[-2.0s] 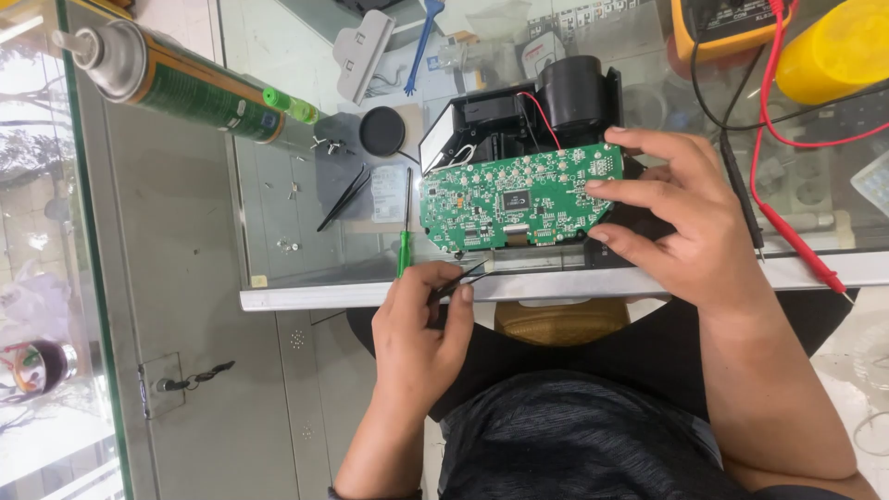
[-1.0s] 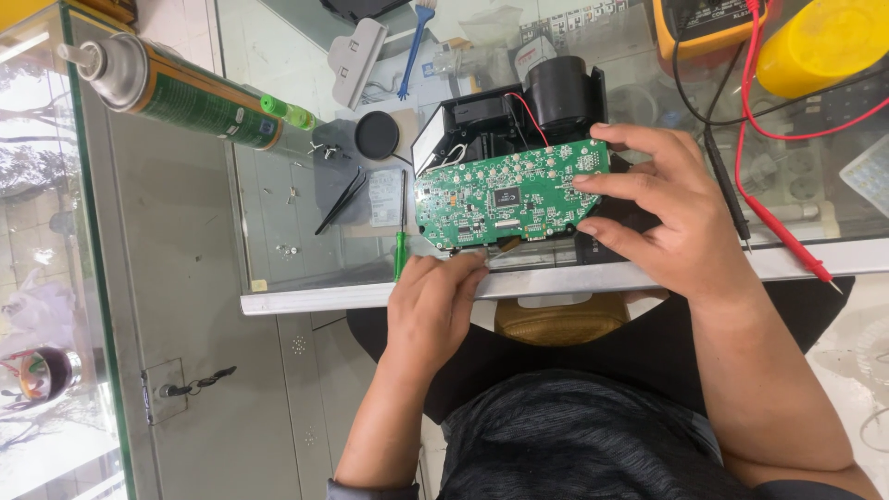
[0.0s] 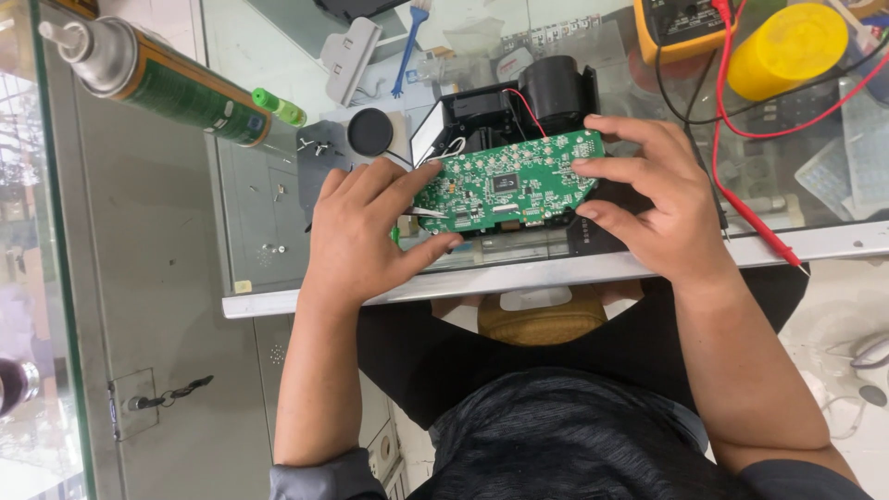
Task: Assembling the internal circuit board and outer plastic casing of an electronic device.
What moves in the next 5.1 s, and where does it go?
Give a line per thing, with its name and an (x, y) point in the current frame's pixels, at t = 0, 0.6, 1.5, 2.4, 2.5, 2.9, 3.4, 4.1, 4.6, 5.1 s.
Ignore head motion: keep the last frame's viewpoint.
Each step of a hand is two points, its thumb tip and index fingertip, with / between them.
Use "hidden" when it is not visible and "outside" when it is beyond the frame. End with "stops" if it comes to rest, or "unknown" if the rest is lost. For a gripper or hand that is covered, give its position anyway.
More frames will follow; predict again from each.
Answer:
flat black plastic cover plate: (611, 211) (611, 211) (611, 211) (611, 211) (611, 211) (611, 211) (611, 211) (619, 213) (703, 190) (602, 187)
metal tweezers: (421, 212) (406, 217) (404, 205) (403, 191) (389, 198) (450, 209) (454, 204) (442, 192) (438, 195) (434, 195)
left hand: (460, 235)/(434, 166) (455, 245)/(420, 157) (445, 238)/(425, 151) (453, 257)/(424, 132) (429, 180)/(402, 170) (506, 248)/(469, 117) (504, 231)/(495, 130) (494, 230)/(494, 133) stops
right hand: (577, 205)/(577, 169) (572, 202)/(580, 159) (558, 187)/(579, 136) (567, 179)/(585, 118) (565, 181)/(586, 117) (568, 186)/(588, 120) (566, 198)/(588, 128) (622, 255)/(633, 167) (704, 202)/(707, 193) (618, 165)/(588, 174)

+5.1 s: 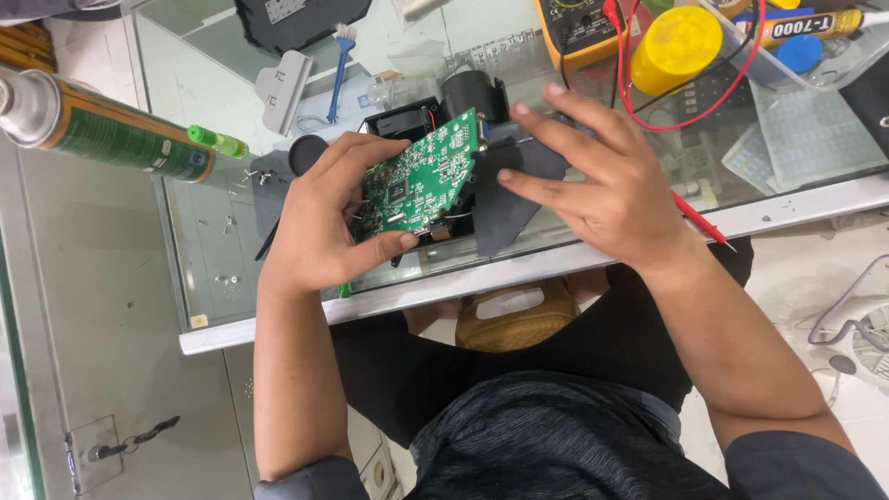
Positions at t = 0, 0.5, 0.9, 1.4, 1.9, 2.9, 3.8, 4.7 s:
flat black plastic cover plate: (511, 187) (534, 169) (517, 167) (499, 160) (575, 165) (502, 198) (488, 172) (482, 184)
right hand: (524, 166)/(499, 176) (583, 150)/(566, 117) (550, 162)/(537, 110) (489, 131)/(475, 91) (607, 167)/(605, 187) (559, 240)/(532, 167) (507, 221)/(501, 162) (480, 246)/(462, 227)

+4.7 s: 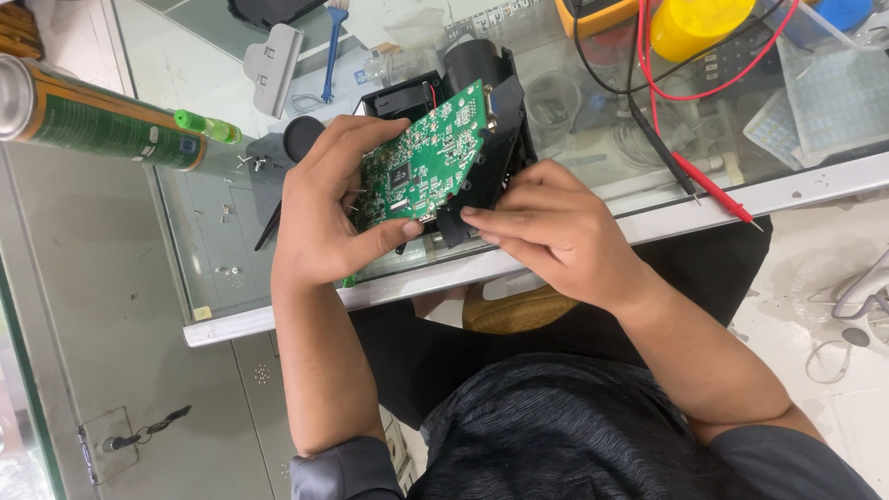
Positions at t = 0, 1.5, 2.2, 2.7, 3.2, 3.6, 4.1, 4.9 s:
green circuit board: (415, 162) (423, 164) (422, 161) (422, 157) (417, 159) (416, 159) (413, 149) (432, 150)
flat black plastic cover plate: (486, 167) (499, 167) (493, 143) (505, 140) (556, 84) (488, 144) (520, 142) (498, 138)
metal tweezers: (356, 199) (361, 203) (360, 202) hidden hidden hidden hidden (378, 202)
left hand: (422, 223)/(406, 129) (428, 220)/(409, 133) (424, 220)/(401, 129) (420, 217)/(396, 121) (414, 217)/(389, 122) (414, 218)/(391, 124) (409, 211)/(379, 117) (437, 210)/(403, 123)
right hand: (485, 234)/(465, 214) (558, 131)/(525, 98) (536, 102)/(527, 87) (557, 95)/(554, 98) (659, 14)/(662, 17) (542, 95)/(542, 87) (602, 61)/(598, 55) (548, 83)/(526, 88)

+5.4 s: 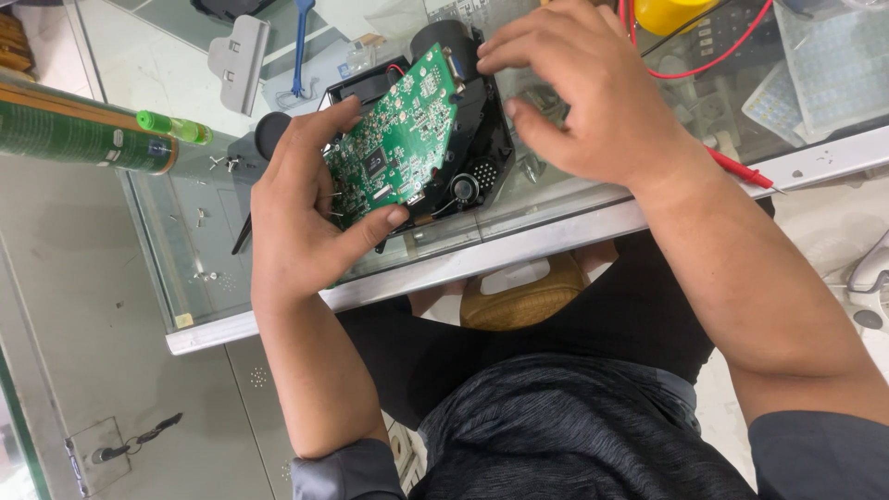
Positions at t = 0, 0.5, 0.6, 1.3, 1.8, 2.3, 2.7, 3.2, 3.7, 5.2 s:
flat black plastic cover plate: (465, 125) (464, 135) (464, 134) (463, 158) (458, 177) (455, 169) (461, 160) (461, 164) hidden hidden
right hand: (514, 104)/(487, 71) (479, 113)/(472, 96) (486, 100)/(475, 100) (413, 231)/(438, 219) (415, 222)/(426, 229) (394, 241)/(425, 230) (399, 228)/(426, 230) (414, 220)/(421, 242) (430, 234)/(429, 204) (429, 221)/(447, 210)

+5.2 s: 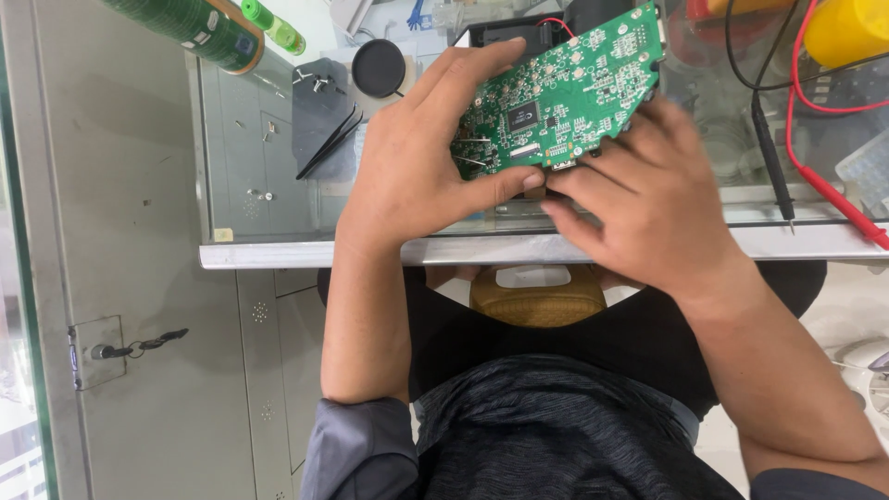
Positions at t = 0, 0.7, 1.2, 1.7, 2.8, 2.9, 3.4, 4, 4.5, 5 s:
green circuit board: (549, 100) (552, 98) (545, 90) (545, 93) (533, 86) (530, 80) (535, 79) (533, 85) (540, 80) (529, 84)
flat black plastic cover plate: hidden hidden (626, 83) (627, 87) (598, 93) (599, 91) (551, 152) (561, 149) (579, 130) (627, 107)
metal tweezers: (468, 150) (467, 153) (468, 145) (466, 146) hidden hidden hidden (446, 136) stops
left hand: (544, 176)/(516, 47) (544, 172)/(517, 44) (539, 164)/(513, 33) (537, 169)/(511, 35) (520, 157)/(489, 23) (518, 161)/(485, 21) (519, 158)/(486, 18) (518, 157)/(485, 21) (524, 157)/(485, 14) (512, 154)/(482, 16)
right hand: (542, 192)/(568, 184) (533, 194)/(530, 183) (529, 214)/(542, 171) (528, 219)/(530, 167) (549, 192)/(547, 135) (544, 191)/(542, 134) (542, 213)/(542, 124) (539, 212)/(553, 131) (614, 121)/(610, 96) (729, 72)/(701, 59)

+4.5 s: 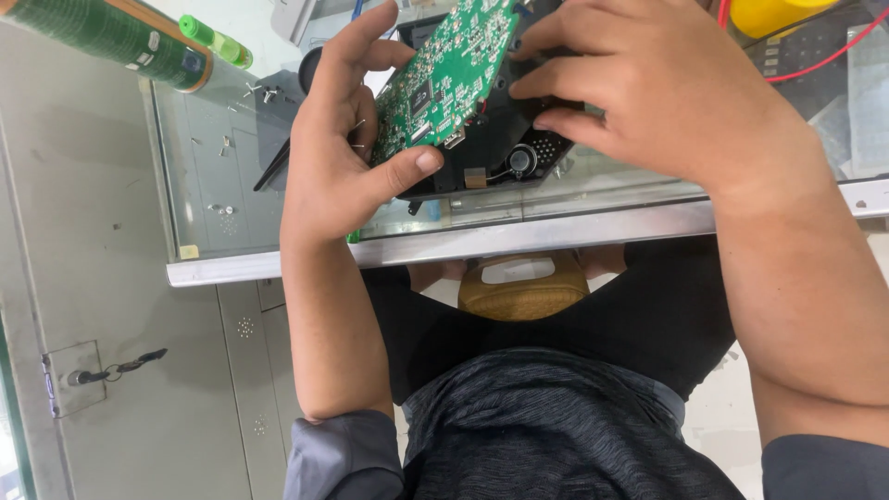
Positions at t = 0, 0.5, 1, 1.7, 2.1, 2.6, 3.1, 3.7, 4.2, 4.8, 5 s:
green circuit board: (442, 76) (431, 81) (430, 74) (431, 71) (427, 73) (421, 78) (433, 87) (421, 81) (423, 86) stops
flat black plastic cover plate: (500, 122) (528, 96) (597, 60) (553, 95) (525, 90) (534, 80) (550, 82) (536, 104) (588, 19) (595, 56) (582, 69)
metal tweezers: (358, 136) (354, 137) (352, 137) (349, 138) (348, 142) (341, 147) (352, 161) (341, 160) (346, 161) stops
left hand: (435, 152)/(382, 17) (422, 150)/(379, 20) (416, 150)/(373, 16) (423, 152)/(375, 19) (421, 153)/(374, 20) (415, 162)/(370, 26) (428, 171)/(378, 38) (411, 166)/(359, 38) (417, 166)/(366, 42) stops
right hand: (532, 111)/(523, 87) (611, 55)/(591, 44) (672, 37)/(665, 16) (621, 83)/(603, 76) (562, 97)/(549, 80) (582, 74)/(575, 60) (576, 74)/(569, 59) (584, 96)/(566, 89) (628, 93)/outside (614, 95)/(629, 33) (583, 111)/outside

